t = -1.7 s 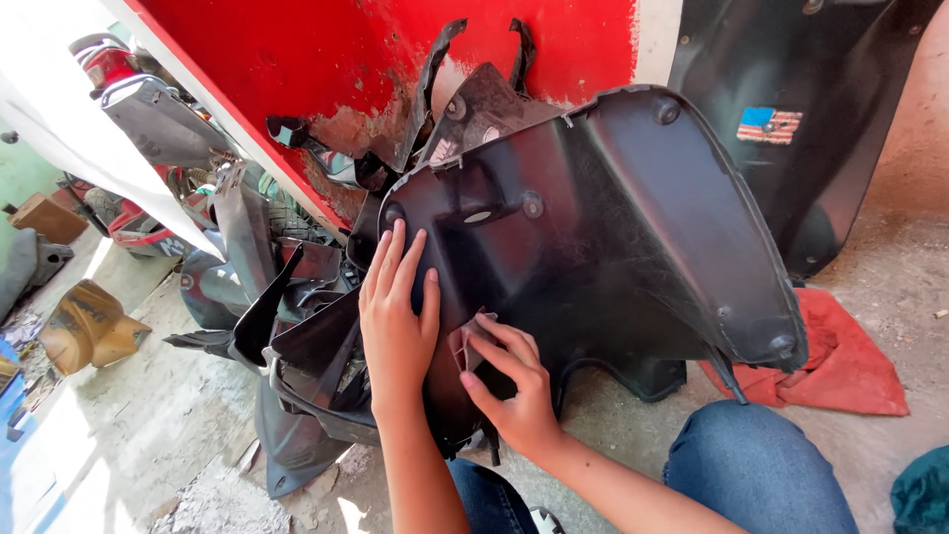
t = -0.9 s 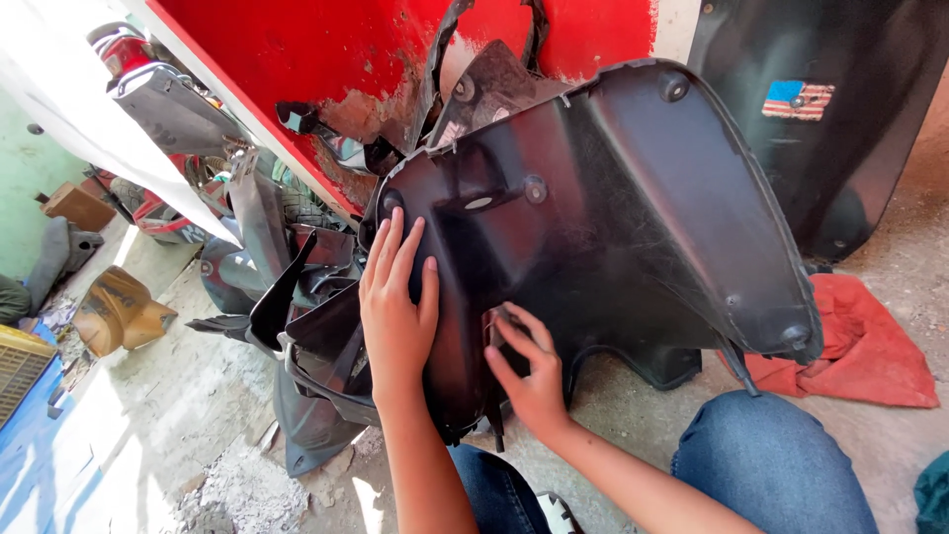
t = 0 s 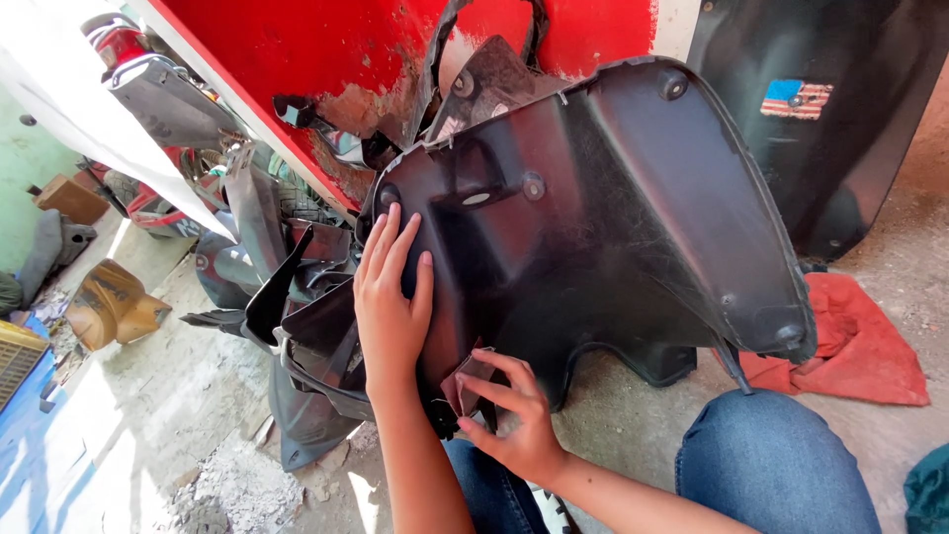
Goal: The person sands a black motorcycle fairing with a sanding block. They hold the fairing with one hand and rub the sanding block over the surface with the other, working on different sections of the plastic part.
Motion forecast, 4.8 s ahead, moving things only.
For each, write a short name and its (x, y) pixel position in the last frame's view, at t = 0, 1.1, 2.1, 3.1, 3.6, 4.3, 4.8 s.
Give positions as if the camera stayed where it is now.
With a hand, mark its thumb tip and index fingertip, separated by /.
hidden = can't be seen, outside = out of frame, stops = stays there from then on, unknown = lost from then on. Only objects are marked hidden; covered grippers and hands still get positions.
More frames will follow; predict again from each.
small reddish sanding block: (467, 384) (471, 398) (480, 319) (508, 277) (526, 251) (529, 238) (524, 245)
right hand: (471, 410)/(471, 367) (469, 428)/(471, 388) (483, 343)/(484, 305) (501, 305)/(497, 276) (519, 304)/(499, 266) (538, 272)/(518, 234) (519, 285)/(505, 247)

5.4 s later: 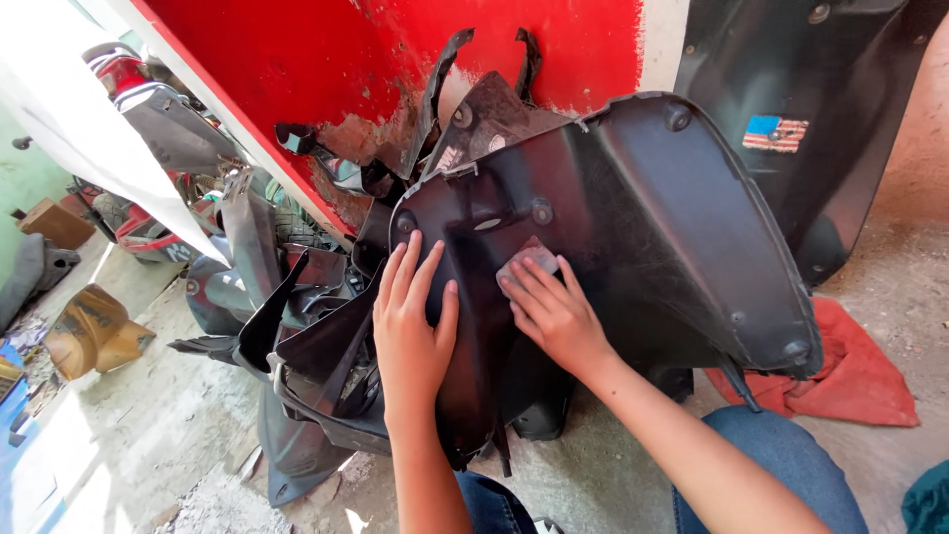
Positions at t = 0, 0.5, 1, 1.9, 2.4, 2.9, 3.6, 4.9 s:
small reddish sanding block: (526, 268) (543, 234) (518, 242) (530, 268) (556, 247) (538, 284) (536, 288) (546, 246)
right hand: (523, 299)/(515, 270) (525, 279)/(515, 248) (508, 282)/(498, 251) (526, 300)/(516, 271) (535, 296)/(524, 265) (534, 315)/(524, 285) (533, 324)/(520, 291) (533, 283)/(523, 247)

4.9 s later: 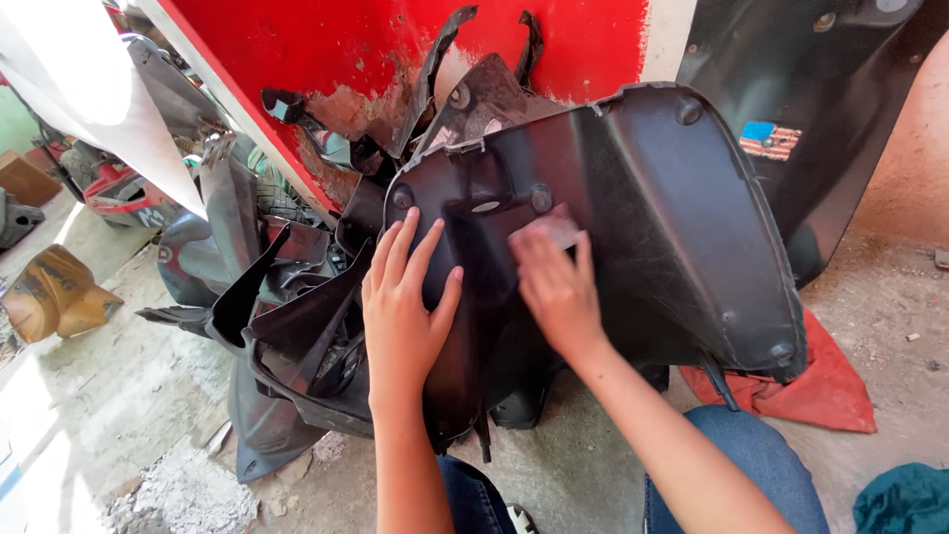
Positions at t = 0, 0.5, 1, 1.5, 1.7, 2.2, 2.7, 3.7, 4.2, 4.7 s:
small reddish sanding block: (543, 234) (538, 239) (580, 229) (534, 268) (550, 252) (554, 237) (547, 228) (494, 171) (513, 145) (486, 186)
left hand: (454, 270)/(433, 222) (455, 272)/(434, 223) (456, 270)/(435, 222) (454, 270)/(433, 222) (455, 270)/(434, 221) (468, 277)/(437, 219) (472, 288)/(436, 221) stops
right hand: (527, 271)/(520, 234) (522, 280)/(513, 244) (552, 270)/(546, 237) (542, 293)/(523, 260) (544, 289)/(524, 254) (552, 274)/(534, 236) (554, 257)/(530, 221) (512, 199)/(491, 156) (525, 184)/(498, 146) (509, 220)/(479, 178)

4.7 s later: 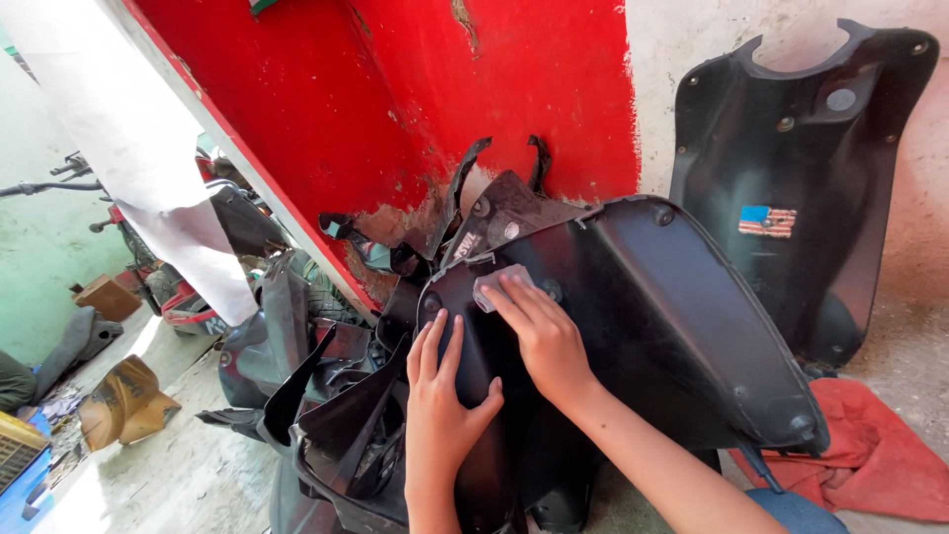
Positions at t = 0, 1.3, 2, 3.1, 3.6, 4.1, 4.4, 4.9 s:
small reddish sanding block: (503, 286) (520, 285) (517, 286) (455, 350) (462, 302) (444, 341) (447, 304) (458, 339)
black plastic motorcycle fairing: (603, 337) (602, 336) (602, 336) (598, 349) (586, 347) stops
left hand: (496, 382)/(458, 319) (496, 383)/(458, 318) (495, 383)/(457, 320) (438, 393)/(403, 318) (446, 422)/(410, 317) (433, 426)/(401, 320) (417, 430)/(387, 326) (432, 419)/(415, 319)
right hand: (525, 314)/(496, 280) (534, 320)/(521, 282) (534, 315)/(509, 280) (464, 388)/(452, 355) (466, 349)/(448, 316) (460, 371)/(436, 342) (457, 343)/(433, 316) (473, 370)/(452, 342)

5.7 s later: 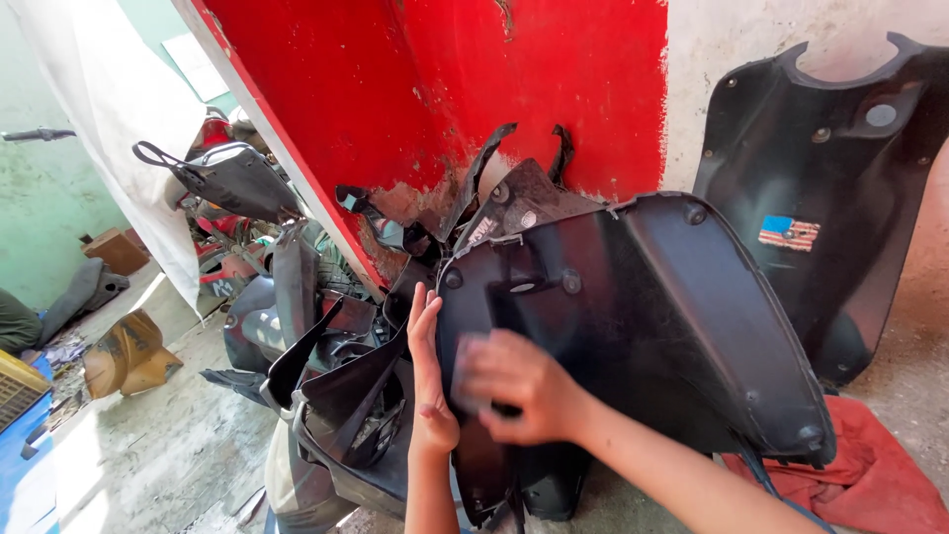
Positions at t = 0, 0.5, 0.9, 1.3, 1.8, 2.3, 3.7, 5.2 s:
small reddish sanding block: (472, 374) (468, 403) (472, 413) (471, 403) (472, 337) (466, 423) (483, 419) (481, 432)
left hand: (415, 406)/(430, 296) (372, 404)/(422, 298) (377, 368)/(416, 297) (370, 362)/(425, 296) (364, 359)/(432, 296) (366, 357)/(432, 295) (377, 354)/(429, 300) (410, 339)/(426, 301)
right hand: (486, 405)/(466, 377) (484, 433)/(462, 410) (490, 439)/(466, 415) (488, 435)/(462, 409) (476, 386)/(457, 356) (485, 441)/(461, 415) (497, 450)/(474, 421) (499, 455)/(474, 429)

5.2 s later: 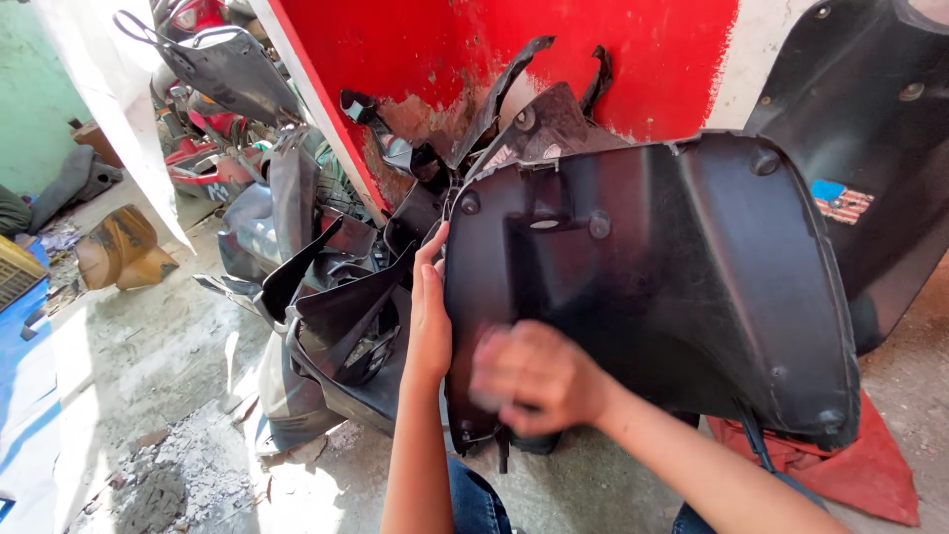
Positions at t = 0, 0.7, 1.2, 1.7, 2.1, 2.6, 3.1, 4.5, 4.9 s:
small reddish sanding block: (491, 366) (504, 338) (491, 415) (497, 352) (495, 335) (506, 313) (488, 362) (492, 342) (503, 319)
left hand: (425, 264)/(444, 225) (446, 261)/(444, 224) (439, 261)/(446, 226) (447, 272)/(456, 224) (461, 296)/(476, 230) (464, 301)/(466, 225) (443, 302)/(459, 227) (406, 316)/(419, 222) (413, 319)/(423, 225)
right hand: (507, 391)/(485, 363) (513, 388)/(490, 364) (513, 432)/(485, 417) (509, 399)/(482, 380) (503, 384)/(481, 358) (510, 356)/(496, 321) (501, 384)/(481, 355) (503, 375)/(483, 346) (509, 349)/(493, 320)

